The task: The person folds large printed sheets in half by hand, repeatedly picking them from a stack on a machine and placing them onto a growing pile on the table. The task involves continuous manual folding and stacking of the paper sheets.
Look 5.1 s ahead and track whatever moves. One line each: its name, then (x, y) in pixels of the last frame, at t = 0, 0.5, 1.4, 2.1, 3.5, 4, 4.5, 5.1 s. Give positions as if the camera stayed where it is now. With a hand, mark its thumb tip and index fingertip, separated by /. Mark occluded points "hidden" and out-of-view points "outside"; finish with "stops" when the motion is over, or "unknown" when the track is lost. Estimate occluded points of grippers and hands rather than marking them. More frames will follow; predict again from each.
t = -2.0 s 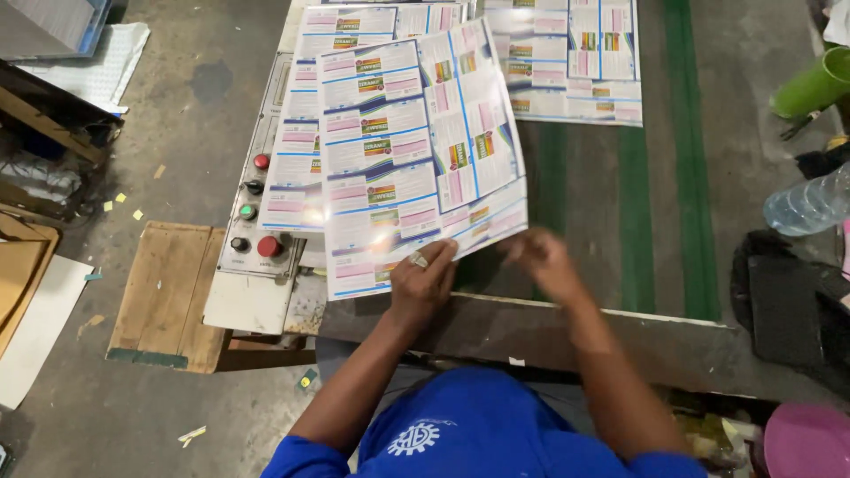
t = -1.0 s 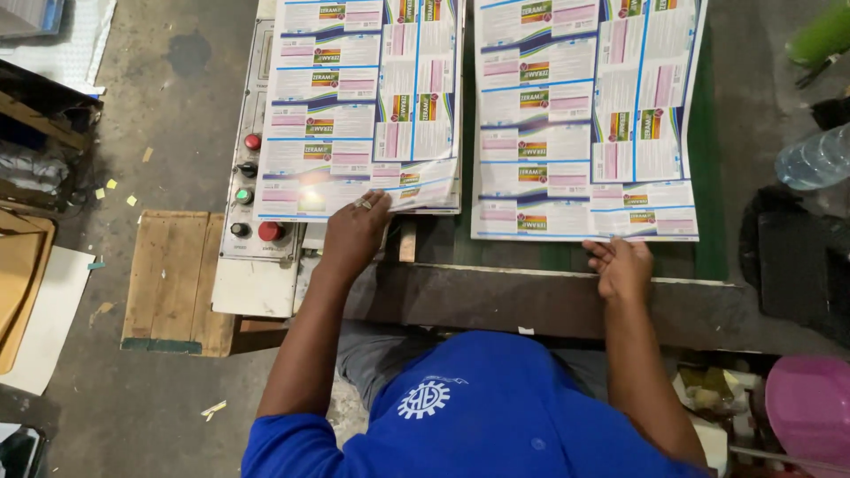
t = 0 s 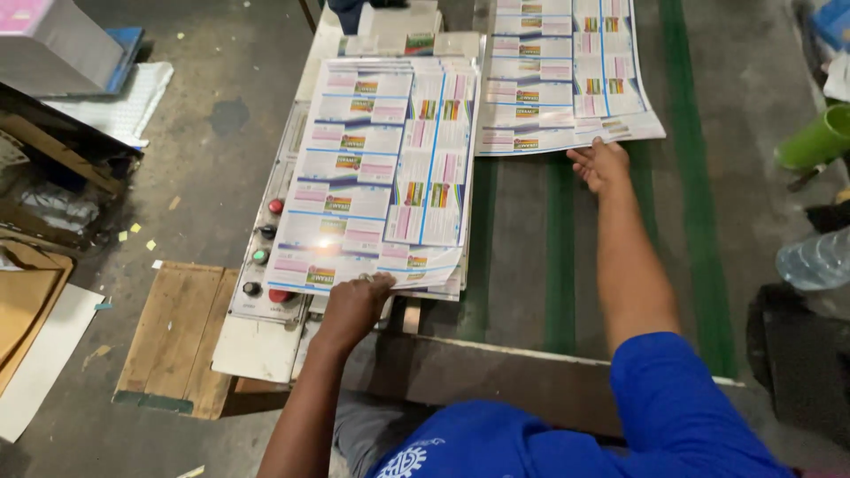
large printed sheet: (376, 175) (423, 193) (575, 142) (572, 88) hidden hidden hidden hidden
large printed sheet: hidden (309, 185) (389, 183) (410, 192) (575, 116) (591, 111) hidden hidden
large printed sheet: hidden hidden hidden (301, 195) (394, 181) (462, 209) (592, 211) (583, 158)
large printed sheet: hidden hidden hidden hidden hidden (330, 173) (330, 173) (399, 174)
left hand: (385, 286)/(388, 282) (442, 292)/(452, 273) (397, 287)/(398, 278) (437, 283)/(445, 268) (395, 286)/(402, 273) (489, 311)/(498, 289) (424, 295)/(410, 256) (395, 280)/(405, 263)
right hand: (597, 136)/(587, 135) (478, 304)/(469, 279) (614, 224)/(610, 218) (505, 281)/(496, 261) (624, 194)/(615, 195) (506, 301)/(498, 286) (642, 309)/(640, 300) (616, 231)/(614, 224)

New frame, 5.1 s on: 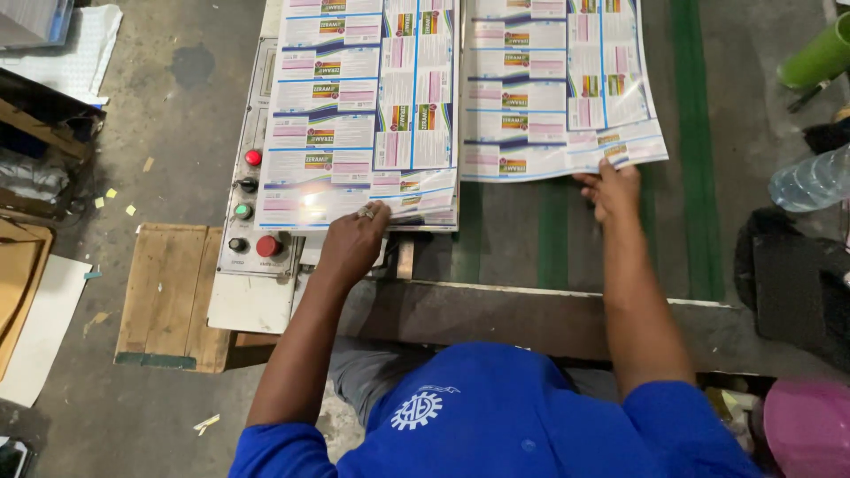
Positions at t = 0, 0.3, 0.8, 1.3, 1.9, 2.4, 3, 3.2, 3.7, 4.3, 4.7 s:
large printed sheet: (560, 69) (564, 34) (564, 34) hidden hidden hidden hidden hidden hidden hidden hidden
large printed sheet: (361, 106) (358, 107) (435, 146) (577, 130) (564, 67) (578, 38) hidden hidden hidden hidden hidden
large printed sheet: hidden hidden (294, 118) (294, 118) (361, 114) (414, 145) (562, 142) (569, 151) (576, 93) (572, 5) (572, 5)
large printed sheet: hidden hidden hidden hidden hidden (288, 115) (288, 115) (362, 122) (361, 121) (351, 121) (436, 141)
left hand: (374, 225)/(382, 206) (374, 218)/(374, 217) (492, 267)/(500, 242) (410, 239)/(389, 196) (392, 235)/(391, 221) (463, 253)/(474, 233) (412, 244)/(396, 203) (395, 230)/(392, 213) (391, 239)/(392, 225) (367, 219)/(370, 203) (492, 268)/(498, 238)
right hand: (602, 157)/(600, 150) (596, 166)/(595, 163) (508, 246)/(496, 243) (635, 239)/(631, 234) (609, 161)/(606, 156) (502, 260)/(492, 245) (625, 254)/(621, 246) (628, 255)/(623, 247) (631, 200)/(626, 193) (588, 155)/(588, 150) (504, 249)/(494, 240)

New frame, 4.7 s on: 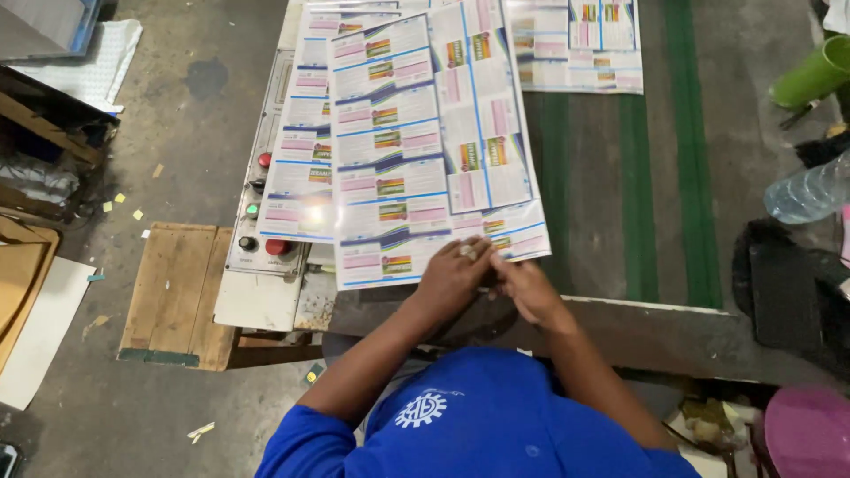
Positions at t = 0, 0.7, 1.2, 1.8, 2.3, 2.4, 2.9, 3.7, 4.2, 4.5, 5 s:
large printed sheet: (436, 146) (575, 150) (560, 74) (602, 52) (602, 52) hidden hidden hidden hidden hidden hidden
large printed sheet: (300, 126) (367, 133) (362, 134) (419, 148) (547, 156) (574, 150) (562, 98) (584, 50) hidden hidden hidden
large printed sheet: hidden hidden hidden (366, 138) (366, 138) (366, 138) (365, 132) (433, 153) (566, 148) (586, 139) (563, 82)
large printed sheet: hidden hidden hidden hidden hidden hidden hidden (309, 139) (309, 139) (378, 136) (374, 145)
left hand: (486, 277)/(492, 248) (390, 246)/(392, 225) (393, 248)/(390, 238) (458, 254)/(470, 232) (436, 253)/(430, 225) (424, 264)/(409, 218) (385, 241)/(387, 238) (469, 264)/(482, 241) (427, 267)/(418, 229) (386, 247)/(393, 229) (398, 260)/(385, 255)
right hand: (497, 261)/(488, 252) (632, 251)/(627, 244) (607, 148)/(604, 143) (502, 255)/(496, 239) (628, 253)/(625, 250) (649, 254)/(646, 251) (621, 182)/(617, 178) (495, 274)/(484, 252) (635, 260)/(635, 252) (646, 251)/(644, 241) (614, 165)/(607, 162)

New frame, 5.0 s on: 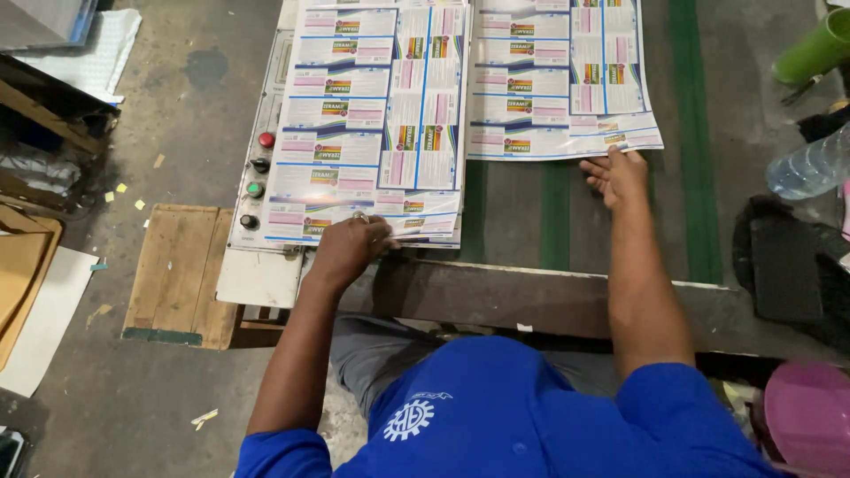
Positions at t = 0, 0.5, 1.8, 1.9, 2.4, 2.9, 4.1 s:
large printed sheet: (560, 60) (576, 30) hidden hidden hidden hidden hidden
large printed sheet: (368, 122) (403, 116) (571, 74) (570, 60) (597, 32) hidden hidden
large printed sheet: hidden hidden (387, 119) (384, 118) (464, 128) (595, 149) (594, 74)
large printed sheet: hidden hidden hidden hidden (324, 91) (324, 91) (450, 153)
left hand: (395, 240)/(383, 235) (438, 214)/(441, 200) (392, 227)/(395, 215) (388, 225)/(391, 213) (484, 262)/(494, 238) (415, 225)/(394, 182) (494, 272)/(496, 250)
right hand: (613, 146)/(606, 142) (515, 228)/(509, 213) (607, 156)/(607, 152) (609, 152)/(607, 149) (515, 254)/(508, 247) (655, 272)/(654, 262) (513, 266)/(502, 255)

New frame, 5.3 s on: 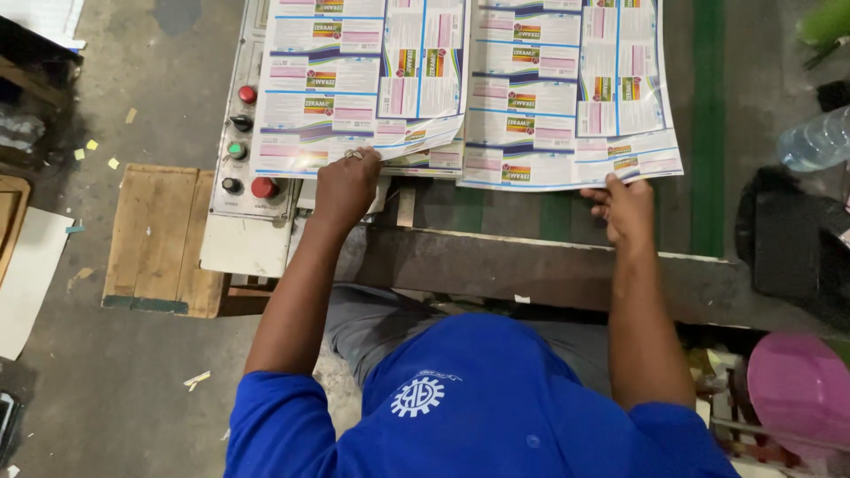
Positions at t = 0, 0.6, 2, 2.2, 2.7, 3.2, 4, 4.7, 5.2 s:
large printed sheet: (568, 73) (594, 39) hidden hidden hidden hidden hidden hidden hidden
large printed sheet: (361, 66) (439, 111) (579, 65) (568, 44) (603, 33) hidden hidden hidden hidden
large printed sheet: hidden (289, 63) (362, 52) (353, 50) (449, 121) (589, 146) (575, 64) (610, 34) hidden
large printed sheet: hidden hidden hidden hidden (293, 67) (293, 67) (366, 67) (474, 117) (609, 147)
left hand: (368, 165)/(370, 154) (478, 240)/(486, 217) (385, 154)/(381, 146) (372, 142)/(374, 139) (495, 256)/(493, 230) (417, 182)/(388, 130) (384, 159)/(382, 157) (502, 248)/(498, 215) (419, 187)/(388, 138)
right hand: (610, 177)/(606, 169) (516, 239)/(509, 223) (622, 162)/(619, 154) (621, 158)/(622, 149) (521, 236)/(514, 223) (652, 267)/(650, 259) (619, 161)/(613, 157) (559, 225)/(557, 216) (667, 266)/(665, 262)

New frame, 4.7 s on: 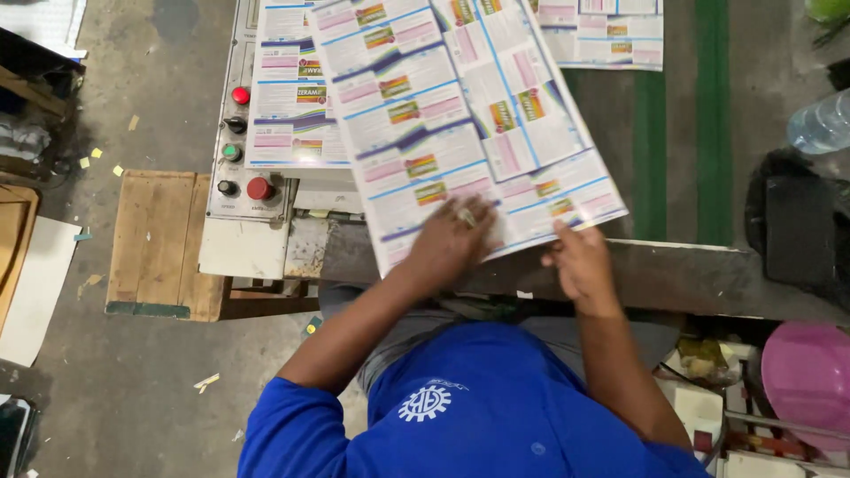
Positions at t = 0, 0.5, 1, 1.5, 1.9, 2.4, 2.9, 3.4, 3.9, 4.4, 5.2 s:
large printed sheet: (458, 117) (603, 141) (579, 85) (617, 26) (617, 26) hidden hidden hidden hidden hidden hidden
large printed sheet: (290, 77) (290, 77) (368, 65) (416, 86) (502, 123) (599, 144) (572, 97) (582, 69) (582, 69) hidden hidden
large printed sheet: hidden hidden hidden (297, 62) (297, 62) (297, 62) (359, 84) (371, 116) (441, 165) (590, 159) (587, 43)
left hand: (499, 247)/(493, 214) (415, 188)/(382, 140) (379, 157)/(379, 151) (442, 215)/(449, 191) (495, 226)/(489, 196) (406, 185)/(388, 150) (382, 168)/(385, 162) (408, 200)/(411, 186) (518, 276)/(517, 247) (415, 172)/(400, 133) (409, 168)/(388, 132)
right hand: (558, 222)/(556, 213) (671, 261)/(670, 257) (622, 182)/(617, 175) (559, 219)/(556, 202) (583, 226)/(579, 213) (655, 265)/(653, 260) (630, 182)/(624, 177) (599, 242)/(606, 222) (544, 248)/(534, 239) (654, 266)/(653, 257) (632, 110)/(625, 104)

